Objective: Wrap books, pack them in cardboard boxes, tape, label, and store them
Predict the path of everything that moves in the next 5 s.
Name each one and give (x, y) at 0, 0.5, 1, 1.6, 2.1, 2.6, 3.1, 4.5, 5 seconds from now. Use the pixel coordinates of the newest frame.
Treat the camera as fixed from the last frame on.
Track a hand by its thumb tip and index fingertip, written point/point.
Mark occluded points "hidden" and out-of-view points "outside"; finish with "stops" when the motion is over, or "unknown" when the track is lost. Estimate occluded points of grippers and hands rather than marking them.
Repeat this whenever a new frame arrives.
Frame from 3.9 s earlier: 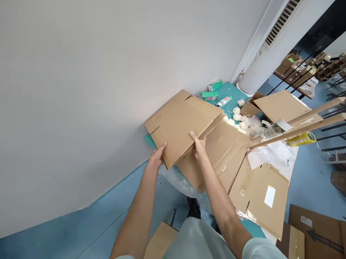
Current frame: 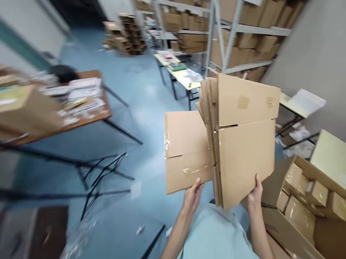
stack of flattened cardboard boxes: (243, 140) (270, 153) (276, 121) (279, 96) (277, 94) hidden hidden hidden hidden
single foldable cardboard box: (188, 151) (256, 129) (263, 106) (269, 84) (272, 84) (270, 89) stops
tan book with colorful half-circles: hidden hidden hidden hidden (299, 99) (299, 99) (299, 99) (298, 100) (308, 90)
left hand: (199, 180)/(197, 178) (239, 142)/(239, 140) (251, 116)/(252, 114) (258, 93)/(260, 91) (263, 87)/(264, 87) (262, 93)/(262, 93) (283, 88)/(282, 90) (302, 99)/(299, 99) (312, 82)/(309, 85)
right hand: (254, 174)/(250, 172) (259, 137)/(259, 139) (269, 108)/(268, 110) (276, 86)/(275, 87) (273, 86)/(273, 87) (269, 89)/(267, 92) (293, 88)/(292, 89) (302, 99)/(301, 101) (313, 93)/(305, 96)

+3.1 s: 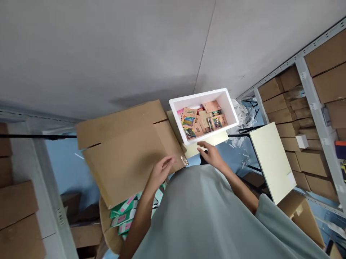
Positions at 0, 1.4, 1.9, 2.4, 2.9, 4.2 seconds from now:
tan book with colorful half-circles: (212, 122) (212, 118) (221, 109) (276, 144) (302, 166) (313, 150)
left hand: (174, 160)/(174, 157) (216, 114)/(211, 113) (226, 105)/(217, 106) (277, 139)/(267, 137) (308, 164)/(295, 160) (314, 150)/(312, 144)
right hand: (197, 149)/(196, 144) (218, 117)/(217, 116) (234, 107)/(222, 114) (289, 150)/(280, 146) (320, 176)/(307, 168) (324, 152)/(312, 151)

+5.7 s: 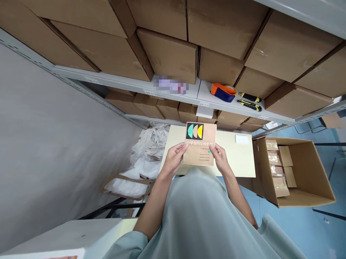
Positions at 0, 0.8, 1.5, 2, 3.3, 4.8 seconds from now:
tan book with colorful half-circles: (200, 144) (216, 135) (219, 145) (224, 141) (214, 142) (177, 141)
left hand: (189, 145)/(192, 144) (218, 155)/(215, 145) (213, 146)/(211, 145) (229, 154)/(226, 148) (203, 147)/(195, 142) unknown
right hand: (210, 146)/(204, 145) (215, 144)/(214, 142) (229, 145)/(222, 143) (224, 147)/(219, 147) (224, 146)/(221, 138) (137, 166)/(134, 165)

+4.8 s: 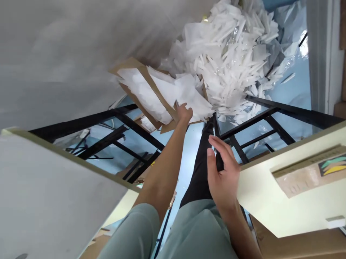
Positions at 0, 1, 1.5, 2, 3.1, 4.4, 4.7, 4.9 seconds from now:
tan book with colorful half-circles: (311, 173) (311, 173) (311, 173) (311, 173) (311, 173) (311, 173) (313, 173) (297, 162)
translucent white wrapping sheet: hidden (188, 119) (186, 138) (270, 169) (274, 177) (272, 177) (277, 186) (277, 186)
right hand: (212, 151)/(207, 138) (201, 139)/(199, 134) (198, 155)/(201, 138) (323, 231)/(310, 239) (309, 221)/(302, 222) (296, 207)/(301, 198) (306, 199)/(312, 188) (295, 182)/(301, 172)

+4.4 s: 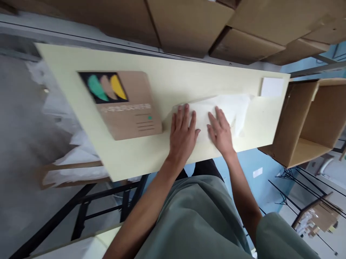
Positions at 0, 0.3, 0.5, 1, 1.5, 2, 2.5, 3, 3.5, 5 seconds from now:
tan book with colorful half-circles: (123, 105) (124, 107) (127, 110) (205, 121) (228, 115) (232, 117) (235, 112) (228, 116) (233, 120) (102, 79)
translucent white wrapping sheet: (214, 115) (225, 115) (225, 115) (225, 115) (225, 115) (191, 119) (217, 111) (218, 115) (226, 118) (125, 77)
left hand: (204, 129)/(201, 112) (113, 116)/(94, 105) (109, 114)/(105, 117) (202, 130)/(195, 137) (221, 121)/(218, 116) (195, 123)/(190, 127) (240, 125)/(243, 114) (221, 119)/(215, 111) (231, 125)/(222, 122) (104, 97)/(100, 75)
right hand: (211, 125)/(208, 113) (162, 125)/(158, 111) (153, 121)/(149, 108) (224, 129)/(223, 119) (240, 121)/(238, 118) (239, 122)/(236, 116) (242, 111)/(241, 107) (245, 96)/(239, 100) (247, 103)/(246, 107) (117, 87)/(136, 96)

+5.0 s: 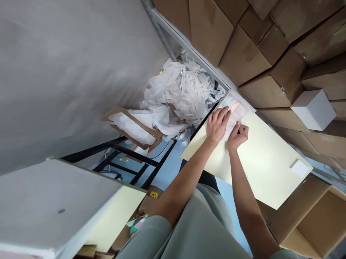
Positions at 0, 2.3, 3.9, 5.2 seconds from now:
single foldable cardboard box: hidden hidden (339, 240) outside
tan book with colorful half-circles: (234, 114) (233, 123) stops
translucent white wrapping sheet: (234, 114) (233, 123) stops

